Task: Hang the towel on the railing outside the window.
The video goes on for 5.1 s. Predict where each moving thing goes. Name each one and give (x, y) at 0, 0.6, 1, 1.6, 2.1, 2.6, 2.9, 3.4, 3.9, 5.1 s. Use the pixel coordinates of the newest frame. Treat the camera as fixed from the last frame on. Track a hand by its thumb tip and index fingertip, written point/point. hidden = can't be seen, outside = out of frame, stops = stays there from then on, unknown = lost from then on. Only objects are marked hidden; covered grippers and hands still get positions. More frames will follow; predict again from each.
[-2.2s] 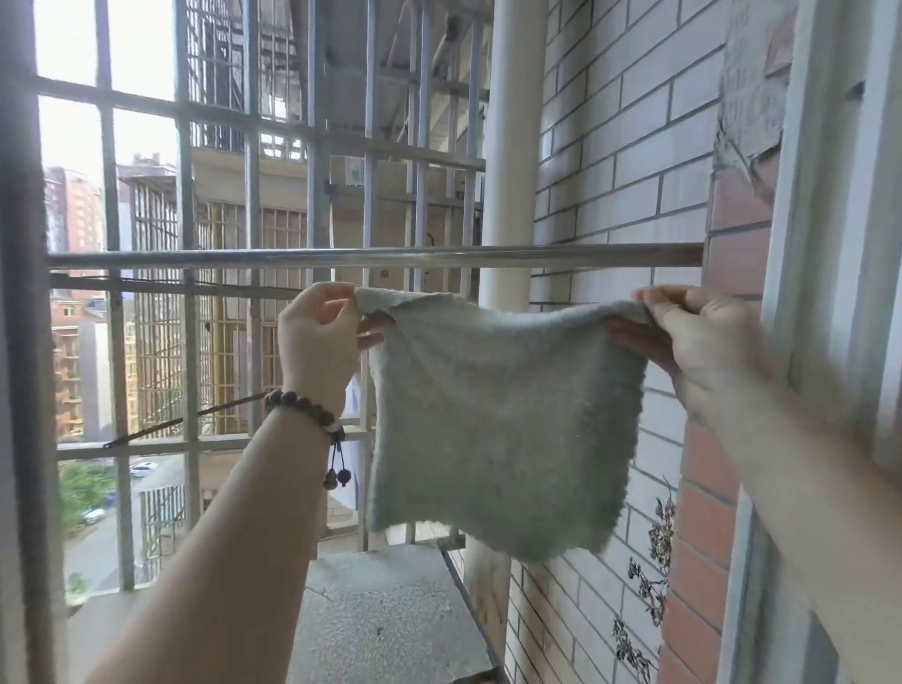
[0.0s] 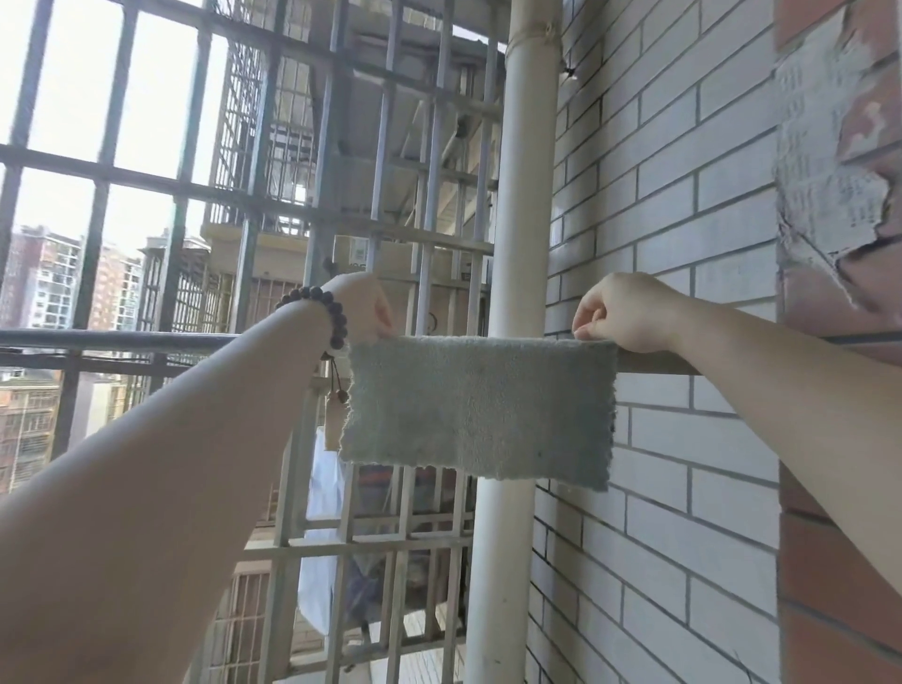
grey-green towel: (482, 402) (483, 406) (482, 406) (483, 408) (482, 408) (485, 408) (486, 410) (501, 410) (501, 410) hidden
left hand: (383, 331)/(383, 328) (323, 360)/(331, 370) (324, 378)/(379, 414) (368, 430)/(372, 437) (385, 456)/(391, 466) (435, 458)/(431, 457) (432, 461)/(424, 470) (381, 633)/(365, 593) outside unknown
right hand: (574, 332)/(575, 336) (638, 359)/(628, 377) (616, 389)/(585, 425) (586, 448)/(577, 467) (556, 486)/(549, 485) (510, 471)/(517, 468) (514, 470)/(518, 474) (553, 618)/(537, 619) outside unknown

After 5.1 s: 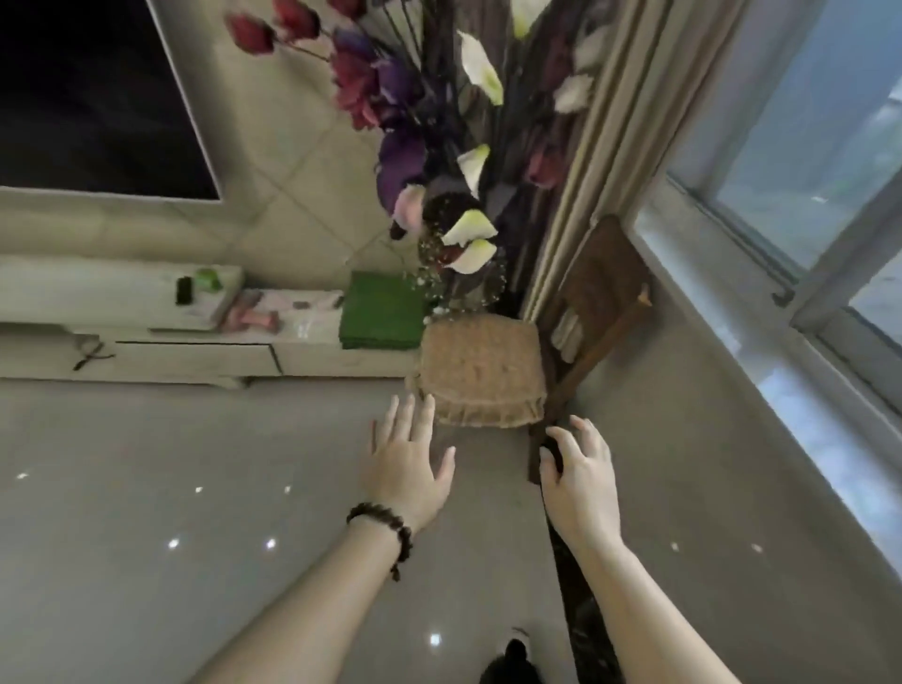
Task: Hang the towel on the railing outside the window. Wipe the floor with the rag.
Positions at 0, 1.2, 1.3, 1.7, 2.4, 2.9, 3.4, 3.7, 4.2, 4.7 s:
left hand: (451, 440)/(428, 390) outside outside outside outside outside outside outside outside outside
right hand: (549, 451)/(549, 432) (123, 387)/(119, 382) (65, 384)/(62, 379) outside outside outside outside outside outside outside

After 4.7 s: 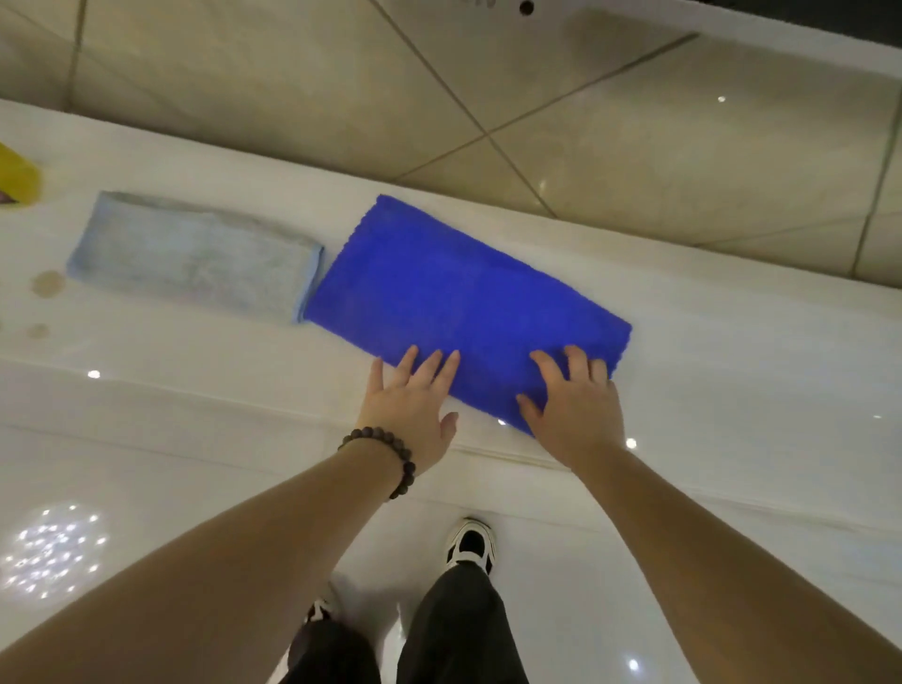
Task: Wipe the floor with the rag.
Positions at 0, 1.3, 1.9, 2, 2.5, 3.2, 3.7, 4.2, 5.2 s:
bright blue rag: (468, 310) (464, 330) (451, 320) (446, 319) (446, 329) (183, 477) outside outside outside
left hand: (456, 405)/(454, 346) (414, 331)/(403, 341) (370, 319)/(355, 322) (355, 331)/(339, 321) (284, 417)/(273, 394) outside outside outside outside
right hand: (522, 394)/(540, 350) (511, 335)/(513, 334) (492, 307)/(522, 278) (444, 325)/(462, 281) (417, 345)/(434, 314) (119, 483)/(158, 459) outside outside outside

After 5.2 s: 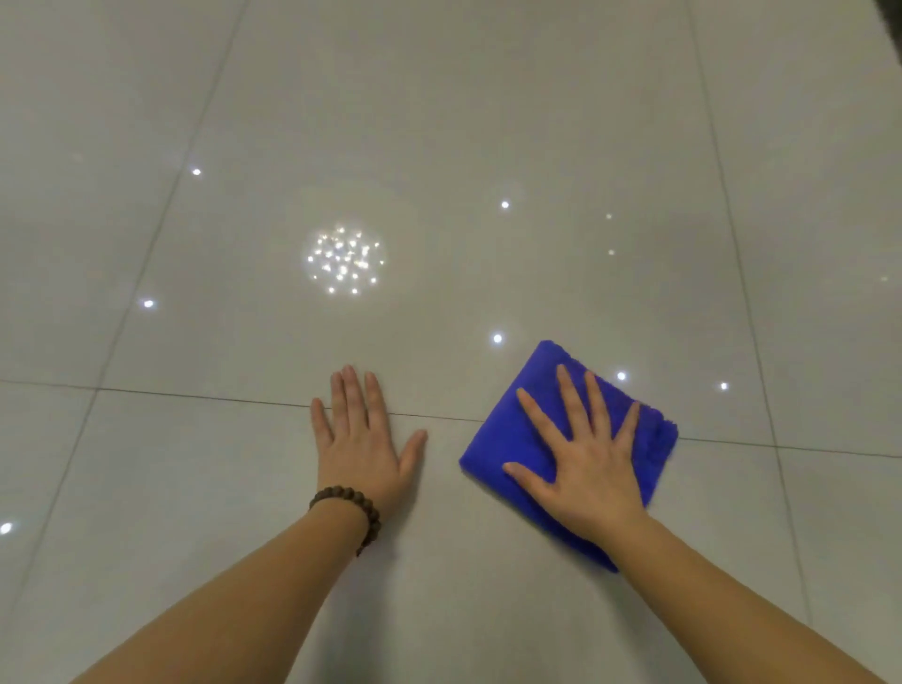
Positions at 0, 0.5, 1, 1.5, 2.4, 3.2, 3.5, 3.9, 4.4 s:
bright blue rag: (569, 451) (630, 359) (704, 396) (750, 577) (529, 481) (320, 408) (268, 376) (180, 355) (332, 305)
left hand: (417, 422)/(362, 370) (418, 423)/(363, 371) (414, 425)/(363, 374) (412, 429)/(364, 376) (397, 430)/(365, 376) (227, 475)/(169, 443) (229, 474)/(173, 444) stops
right hand: (506, 462)/(524, 392) (567, 313)/(618, 295) (655, 347)/(706, 346) (681, 532)/(737, 499) (477, 509)/(485, 443) (277, 442)/(278, 385) (218, 402)/(225, 348) (132, 399)/(125, 354) (280, 313)/(307, 269)

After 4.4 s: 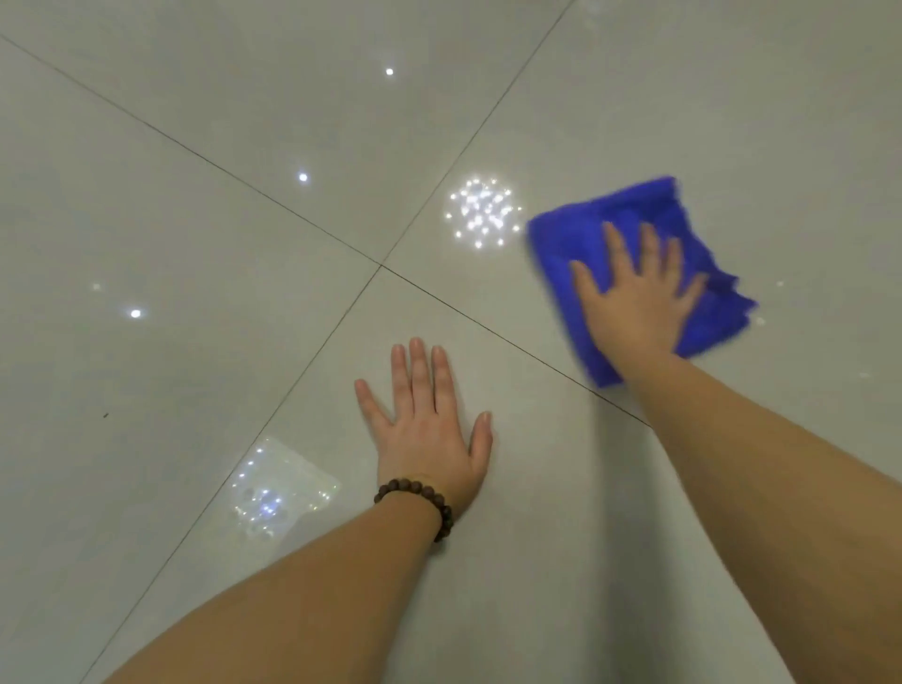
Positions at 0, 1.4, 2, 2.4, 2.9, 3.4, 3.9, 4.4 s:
bright blue rag: (634, 282) (776, 579) outside outside outside outside outside (651, 608)
left hand: (477, 412)/(429, 355) (674, 640)/(627, 548) (678, 645)/(633, 550) (691, 645)/(639, 550) (697, 652)/(644, 555) outside/(575, 624) outside/(484, 628) outside/(227, 643)
right hand: (580, 267)/(618, 231) (713, 570)/(747, 521) outside outside outside outside outside (590, 602)/(633, 545)

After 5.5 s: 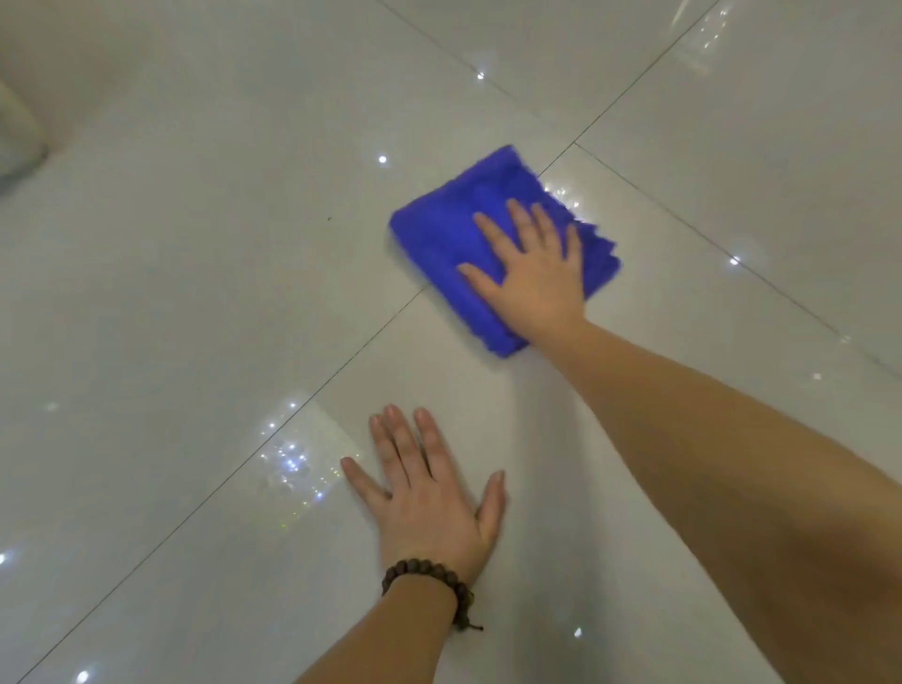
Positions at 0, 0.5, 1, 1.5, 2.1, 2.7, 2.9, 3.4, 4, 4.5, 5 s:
bright blue rag: (500, 251) (701, 374) (786, 638) (780, 638) outside outside outside outside outside outside outside
left hand: (486, 471)/(413, 419) (489, 467)/(413, 415) (491, 470)/(413, 413) (494, 475)/(418, 413) outside outside outside/(537, 678) outside outside outside/(337, 621) (265, 661)/(188, 597)
right hand: (465, 267)/(486, 215) (653, 367)/(698, 339) (724, 609)/(778, 584) (734, 607)/(785, 576) outside outside outside outside outside outside (656, 656)/(743, 638)

